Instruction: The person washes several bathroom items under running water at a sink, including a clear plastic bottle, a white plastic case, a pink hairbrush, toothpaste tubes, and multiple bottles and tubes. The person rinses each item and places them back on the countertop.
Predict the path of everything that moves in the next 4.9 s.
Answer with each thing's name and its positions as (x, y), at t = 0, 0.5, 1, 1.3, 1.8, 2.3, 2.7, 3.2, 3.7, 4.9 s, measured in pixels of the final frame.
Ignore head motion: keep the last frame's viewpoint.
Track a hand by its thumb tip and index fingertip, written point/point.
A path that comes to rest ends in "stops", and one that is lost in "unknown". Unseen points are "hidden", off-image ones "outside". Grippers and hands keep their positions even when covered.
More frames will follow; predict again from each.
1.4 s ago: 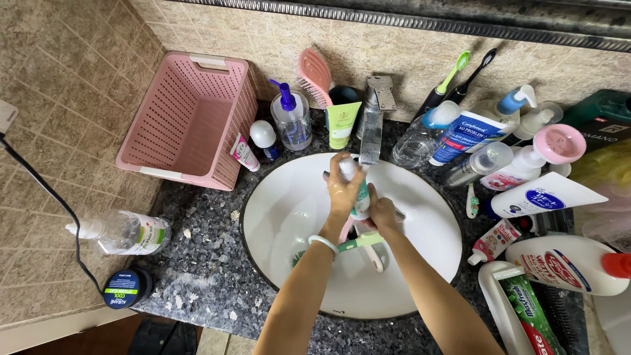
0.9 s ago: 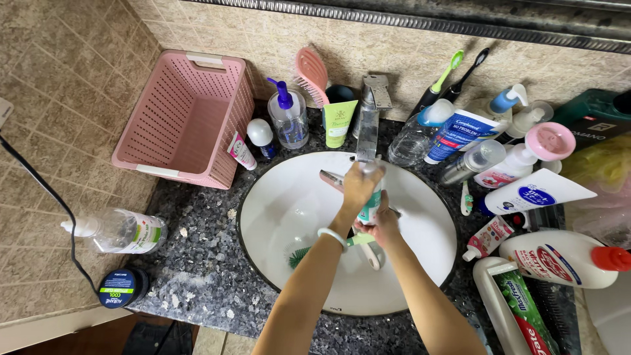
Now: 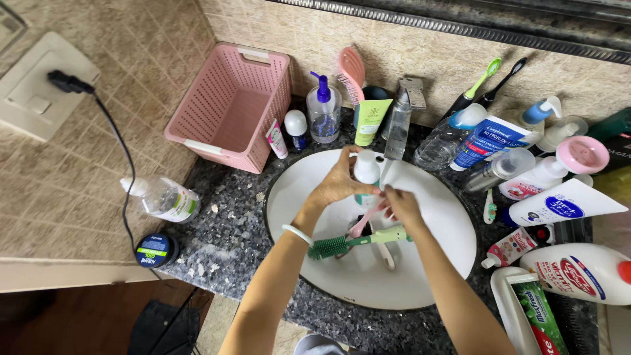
white bottle with teal label: (367, 177) (351, 157) (332, 153) (320, 175) (217, 228) (213, 241) stops
clear bottle with white nozzle and green label: (167, 199) (167, 199) (167, 199) (167, 199) (167, 199) (167, 199) (170, 193) (237, 171) (376, 186) (371, 184)
metal faucet handle: (412, 92) (414, 97) (411, 98) (411, 98) (411, 98) (411, 98) (411, 98) (411, 98) (426, 90) (411, 95)
left hand: (376, 192)/(362, 152) (347, 155)/(344, 115) (320, 152)/(325, 108) (331, 184)/(318, 143) (236, 226)/(199, 207) (167, 226)/(171, 220) (189, 191)/(151, 200) (252, 187)/(221, 153) (375, 183)/(364, 178) (370, 164)/(371, 160)
right hand: (388, 185)/(381, 196) (432, 97)/(412, 102) (415, 115)/(398, 115) (392, 160)/(379, 165) (352, 194)/(344, 198) (319, 200)/(311, 206) (350, 202)/(342, 206) (407, 167)/(393, 169) (449, 99)/(431, 107) (386, 174)/(375, 187)

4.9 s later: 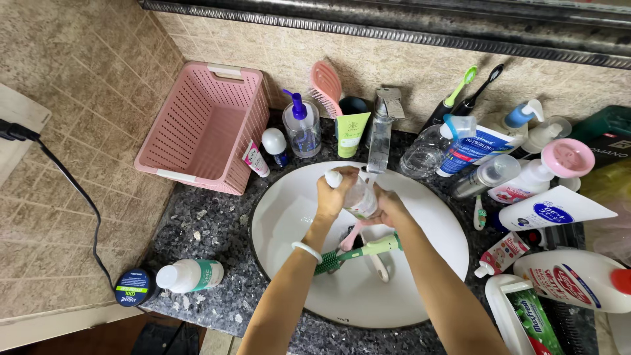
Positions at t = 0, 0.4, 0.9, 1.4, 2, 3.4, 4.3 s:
clear bottle with white nozzle and green label: (357, 194) (352, 191) (366, 197) (370, 195) (376, 212) (381, 206) (321, 192)
left hand: (353, 176)/(354, 171) (344, 172)/(345, 168) (362, 170)/(357, 172) (374, 191)/(363, 174) (371, 185)/(369, 180) (369, 168)/(366, 163) (343, 203)/(301, 155)
right hand: (372, 181)/(363, 194) (377, 184)/(362, 183) (387, 201)/(386, 208) (393, 188)/(385, 202) (383, 170)/(388, 165) (410, 216)/(395, 212) (398, 133)/(383, 132)

